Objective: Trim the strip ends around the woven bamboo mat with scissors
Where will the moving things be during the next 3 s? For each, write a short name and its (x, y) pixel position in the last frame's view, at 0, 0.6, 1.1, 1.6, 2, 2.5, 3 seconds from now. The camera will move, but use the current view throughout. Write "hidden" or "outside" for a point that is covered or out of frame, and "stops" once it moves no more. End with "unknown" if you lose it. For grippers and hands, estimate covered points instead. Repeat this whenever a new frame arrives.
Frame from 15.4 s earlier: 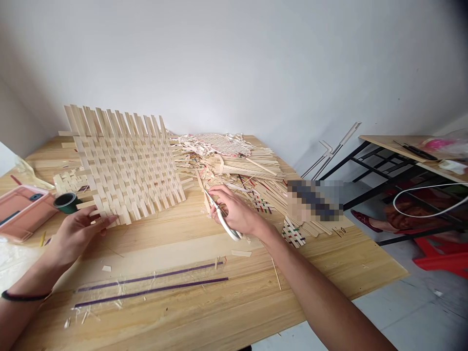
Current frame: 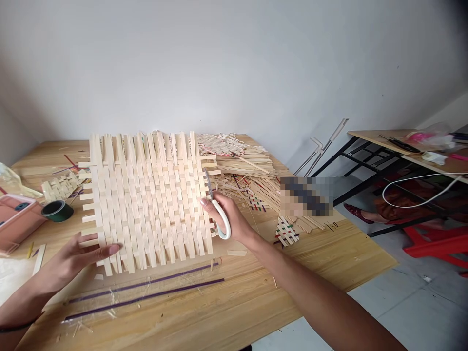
woven bamboo mat: (148, 203) (144, 213) (143, 222) stops

